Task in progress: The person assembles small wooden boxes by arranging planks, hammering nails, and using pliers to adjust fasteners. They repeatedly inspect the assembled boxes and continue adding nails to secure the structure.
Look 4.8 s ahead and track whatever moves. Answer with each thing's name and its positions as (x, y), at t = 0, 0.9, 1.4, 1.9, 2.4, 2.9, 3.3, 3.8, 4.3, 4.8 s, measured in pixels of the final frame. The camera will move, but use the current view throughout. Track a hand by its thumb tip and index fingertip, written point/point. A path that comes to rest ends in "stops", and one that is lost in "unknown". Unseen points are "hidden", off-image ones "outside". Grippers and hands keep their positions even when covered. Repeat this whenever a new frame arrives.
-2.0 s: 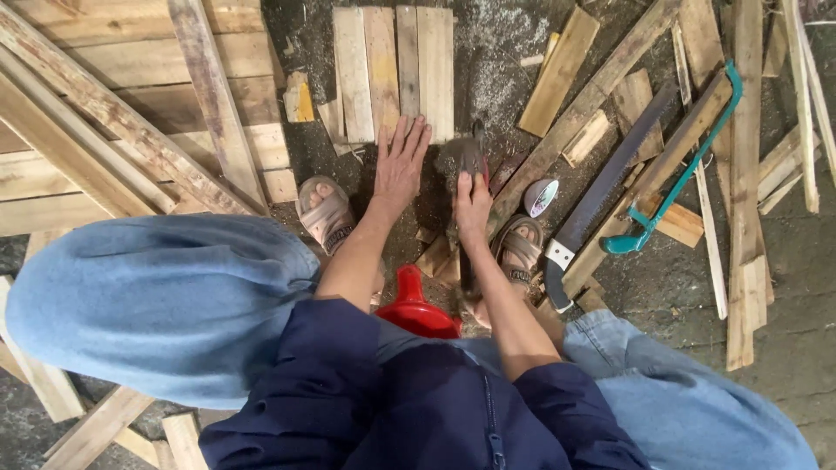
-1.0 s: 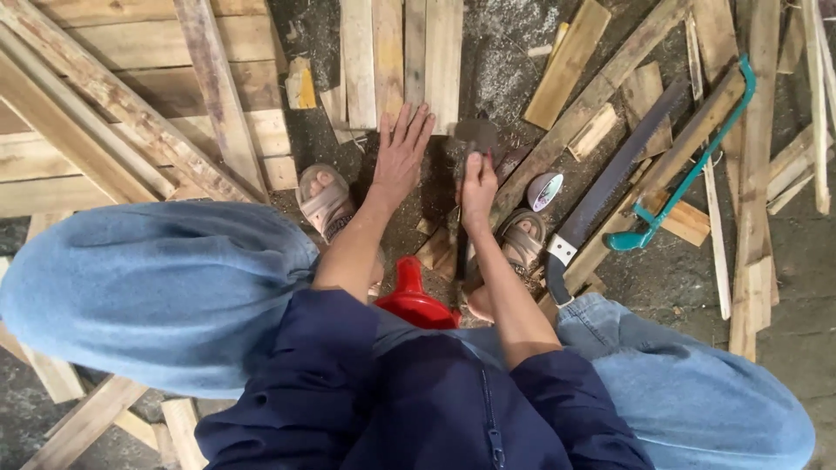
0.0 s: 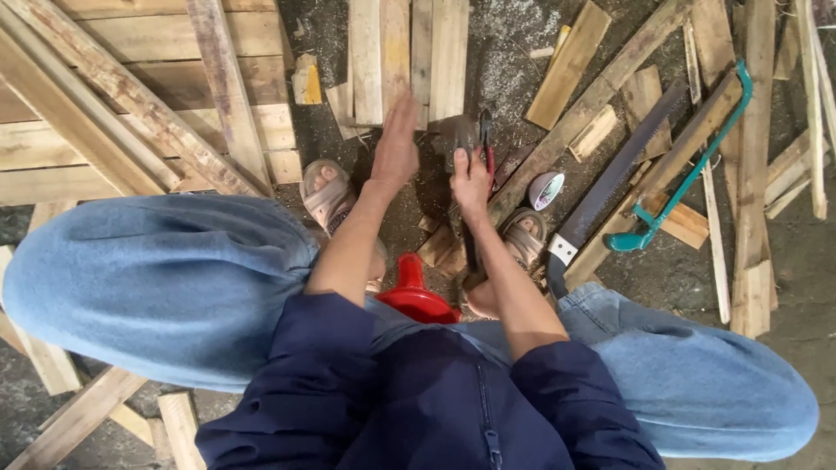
small wooden box: (408, 59) (408, 59) (408, 59) (408, 59) (408, 59) (421, 50) (452, 33) (466, 54) (424, 70) (431, 92)
claw hammer: (462, 176) (434, 157) (423, 149) (439, 157) (555, 103) (571, 90) stops
left hand: (405, 138)/(413, 94) (382, 144)/(387, 107) (377, 137)/(384, 104) (381, 138)/(384, 100) (368, 98)/(350, 80) (406, 67)/(355, 54) (415, 75)/(351, 14) (369, 95)/(341, 42) (363, 113)/(343, 65) (362, 102)/(356, 68)
right hand: (458, 153)/(460, 151) (435, 137)/(434, 157) (421, 139)/(426, 151) (448, 124)/(433, 148) (548, 101)/(574, 82) (460, 81)/(475, 85) (497, 76)/(508, 73) (532, 97)/(534, 79) (500, 127)/(504, 113) (528, 151)/(663, 47)

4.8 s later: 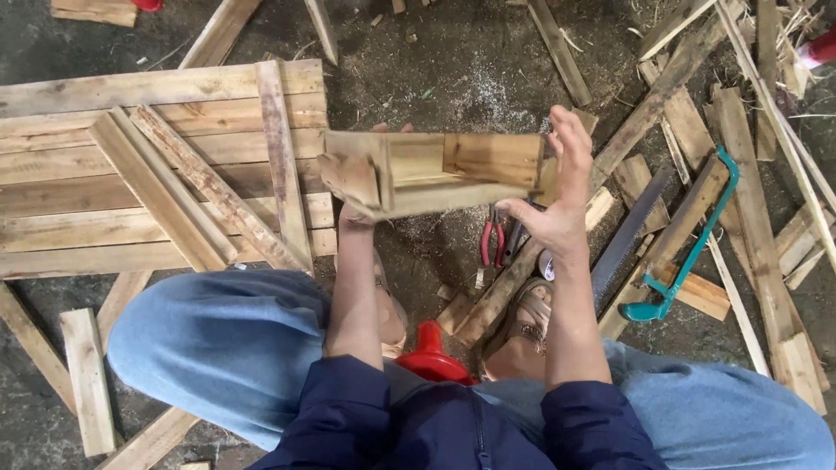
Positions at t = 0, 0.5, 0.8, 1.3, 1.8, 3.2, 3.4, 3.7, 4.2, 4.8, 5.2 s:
small wooden box: (431, 170) (446, 185) (465, 168) (487, 129) (483, 128) (474, 134) (447, 130) (390, 120) (432, 147) (417, 167) (417, 161)
small bowl of nails: (547, 265) (547, 265) (547, 265) (547, 265) (547, 265) (547, 265) (547, 265) (547, 265) (547, 265) (546, 254) (518, 224)
left hand: (378, 181)/(374, 157) (383, 199)/(381, 126) (376, 146)/(387, 113) (404, 139)/(386, 113) (412, 158)/(404, 109) (410, 144)/(407, 126) (407, 148)/(383, 136) (384, 152)/(361, 143) (405, 185)/(384, 173) (379, 191)/(364, 183) (389, 183)/(359, 177)
right hand: (488, 192)/(559, 118) (515, 170)/(526, 148) (533, 146)/(542, 127) (553, 142)/(572, 113) (537, 156)/(547, 130) unknown

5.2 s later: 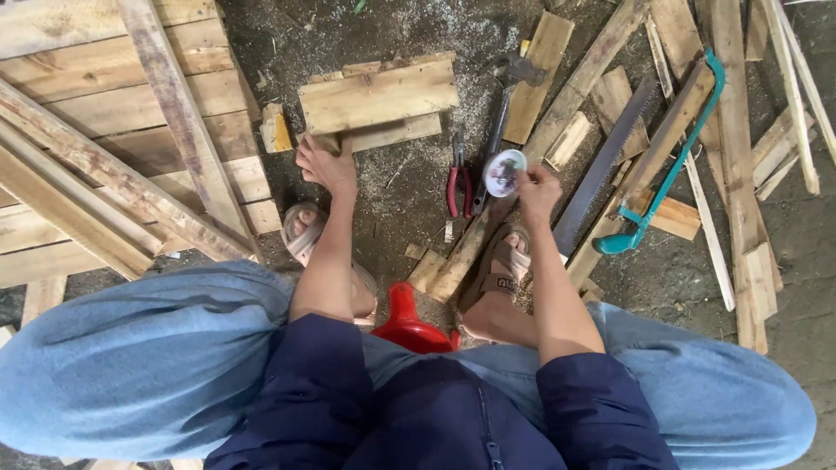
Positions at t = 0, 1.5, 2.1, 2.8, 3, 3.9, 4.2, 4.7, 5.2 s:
small wooden box: (379, 103) (399, 101) stops
small bowl of nails: (504, 172) (666, 187) (637, 184) (610, 192) (622, 193) (611, 188) (585, 178) (573, 144) (546, 210)
small nail: hidden hidden hidden hidden hidden hidden hidden (622, 148) (675, 145)
left hand: (349, 135)/(312, 133) (545, 210)/(547, 85) (527, 226)/(538, 102) (497, 211)/(553, 111) (502, 214)/(556, 113) (534, 232)/(568, 114) (538, 221)/(563, 112) (544, 144)/(551, 90) (538, 209)/(537, 198)
right hand: (520, 169)/(522, 169) (640, 217)/(559, 153) (663, 212)/(561, 154) (593, 180)/(595, 173) (580, 184)/(580, 179) (535, 174)/(547, 172) (527, 153)/(537, 156) (636, 130)/(639, 122) (687, 137)/(680, 141)

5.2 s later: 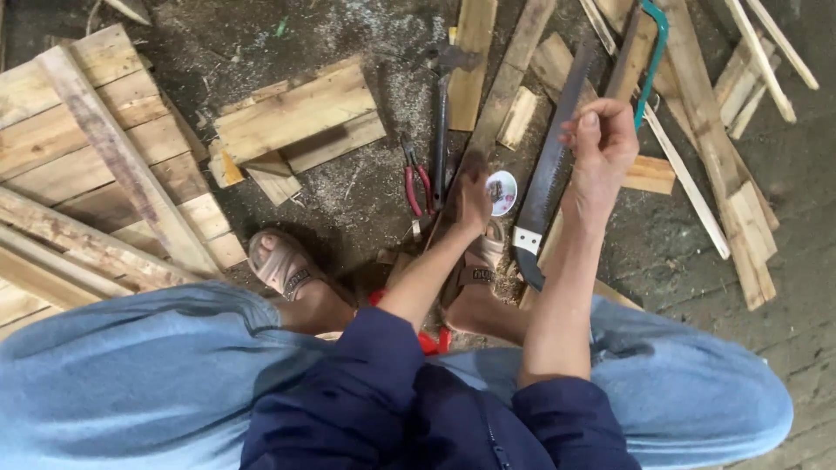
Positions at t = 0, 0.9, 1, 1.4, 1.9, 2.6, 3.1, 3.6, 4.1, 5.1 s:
small wooden box: (298, 117) (298, 117) (298, 117) (298, 117) (298, 117) (320, 141) (317, 131) (358, 154) (336, 144) (320, 137)
claw hammer: (443, 104) (443, 104) (443, 104) (443, 104) (447, 109) (397, 177) (372, 189) (377, 201) (361, 192) (356, 182)
small bowl of nails: (499, 193) (482, 194) stops
small nail: (580, 117) (391, 168) (380, 172) (334, 162) hidden hidden hidden hidden hidden hidden
left hand: (493, 193)/(491, 182) (394, 172)/(387, 164) (378, 172)/(373, 166) (341, 162)/(339, 159) (332, 156)/(334, 158) (342, 157)/(335, 148) (347, 157)/(344, 157) (358, 162)/(354, 162) (351, 160)/(347, 163) (342, 155)/(339, 169)
right hand: (590, 107)/(584, 112) (395, 161)/(410, 158) (385, 163)/(399, 159) (373, 159)/(382, 152) (439, 136)/(458, 126) (390, 186)/(402, 187) (376, 195)/(381, 197) (373, 189)/(383, 192) (369, 188)/(370, 196) (362, 185)/(368, 186)

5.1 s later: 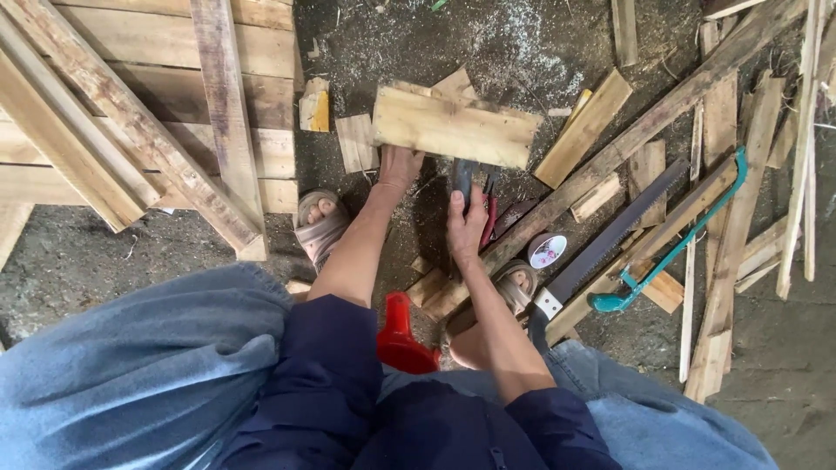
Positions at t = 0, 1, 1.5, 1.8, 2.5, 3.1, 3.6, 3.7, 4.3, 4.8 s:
left hand: (428, 141)/(417, 152) (426, 144)/(418, 154) (409, 155)/(408, 155) (424, 147)/(423, 146) (428, 145)/(427, 145) (419, 155)/(429, 142) (422, 152)/(424, 135) (420, 150)/(426, 136) (421, 146)/(427, 135) (417, 149)/(421, 145)

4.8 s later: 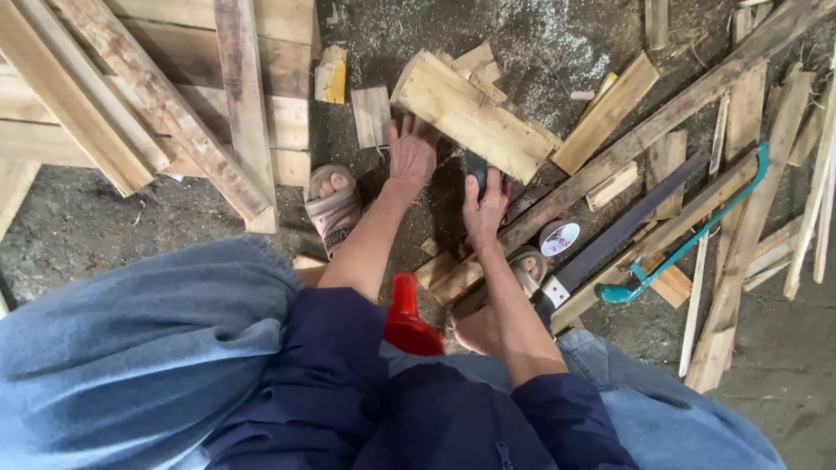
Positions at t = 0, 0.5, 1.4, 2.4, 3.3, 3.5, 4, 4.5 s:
small wooden box: (472, 116) (486, 93) (505, 61) (469, 104) (482, 102) (473, 119) (480, 118) (517, 73)
claw hammer: (477, 175) (484, 162) (513, 158) (479, 176) (480, 161) (485, 160) (496, 157) (508, 154)
left hand: (432, 141)/(436, 136) (422, 115)/(399, 112) (458, 96)/(446, 88) (424, 110)/(427, 120) (426, 105)/(420, 110) (422, 107)/(422, 116) (432, 110)/(429, 106) (448, 100)/(437, 101)
right hand: (468, 175)/(476, 173) (477, 168)/(481, 178) (507, 166)/(502, 172) (468, 171)/(482, 171) (472, 171)/(475, 172) (474, 170)/(486, 161) (467, 170)/(494, 153) (510, 158)/(500, 168)

